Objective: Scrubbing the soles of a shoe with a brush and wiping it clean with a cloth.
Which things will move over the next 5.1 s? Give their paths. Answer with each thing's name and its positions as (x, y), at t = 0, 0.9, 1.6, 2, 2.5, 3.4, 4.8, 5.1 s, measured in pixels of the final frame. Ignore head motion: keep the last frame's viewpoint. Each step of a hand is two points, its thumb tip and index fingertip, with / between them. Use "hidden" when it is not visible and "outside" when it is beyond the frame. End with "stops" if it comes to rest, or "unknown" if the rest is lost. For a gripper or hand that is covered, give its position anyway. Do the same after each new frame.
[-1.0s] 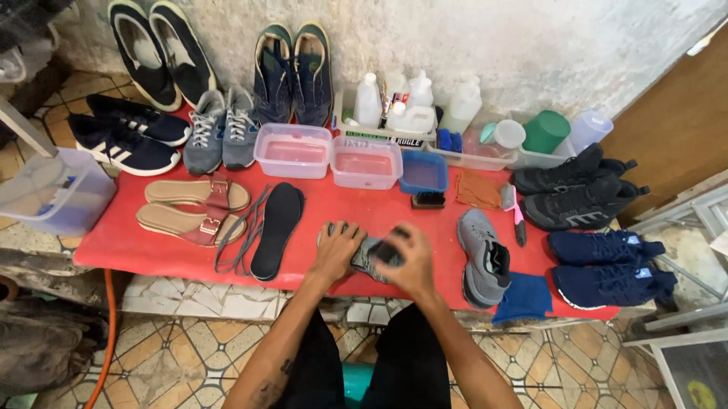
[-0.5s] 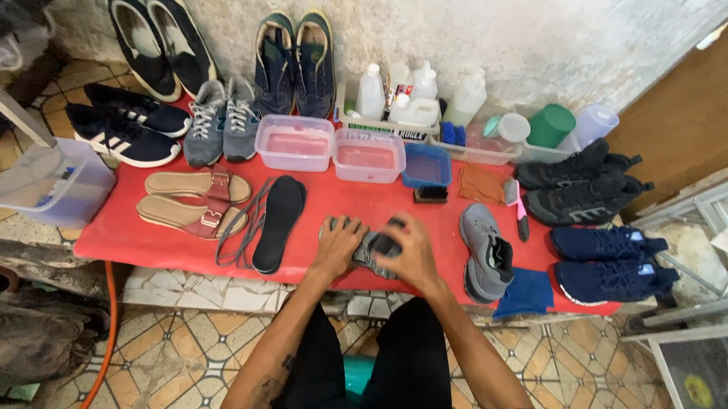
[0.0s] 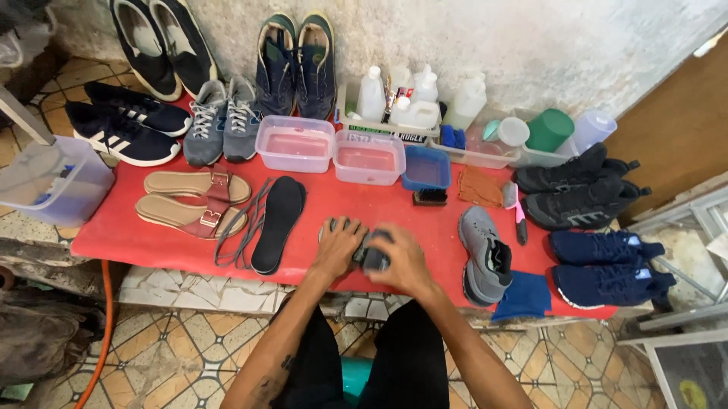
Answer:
black scrubbing brush: (377, 254) (386, 238) (378, 249) (375, 253) (393, 230) (381, 254) (374, 267) (386, 250)
right hand: (368, 276)/(367, 246) (377, 258)/(381, 231) (372, 274)/(371, 242) (369, 274)/(367, 243) (385, 248)/(389, 221) (368, 273)/(374, 241) (357, 286)/(364, 254) (368, 264)/(384, 243)

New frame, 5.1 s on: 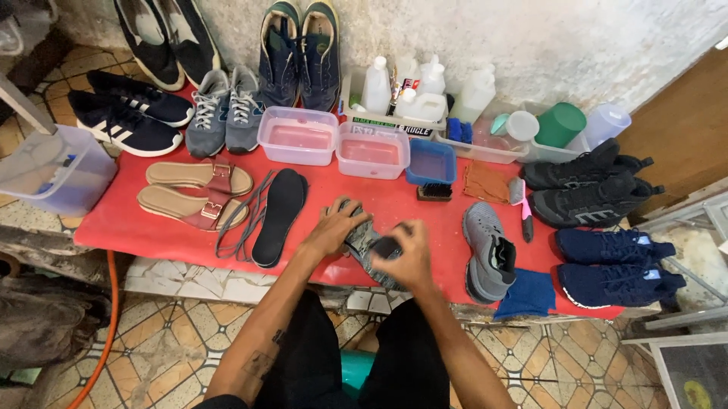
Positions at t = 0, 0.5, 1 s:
left hand: (343, 247)/(363, 224) (343, 254)/(365, 226) (361, 257)/(362, 221)

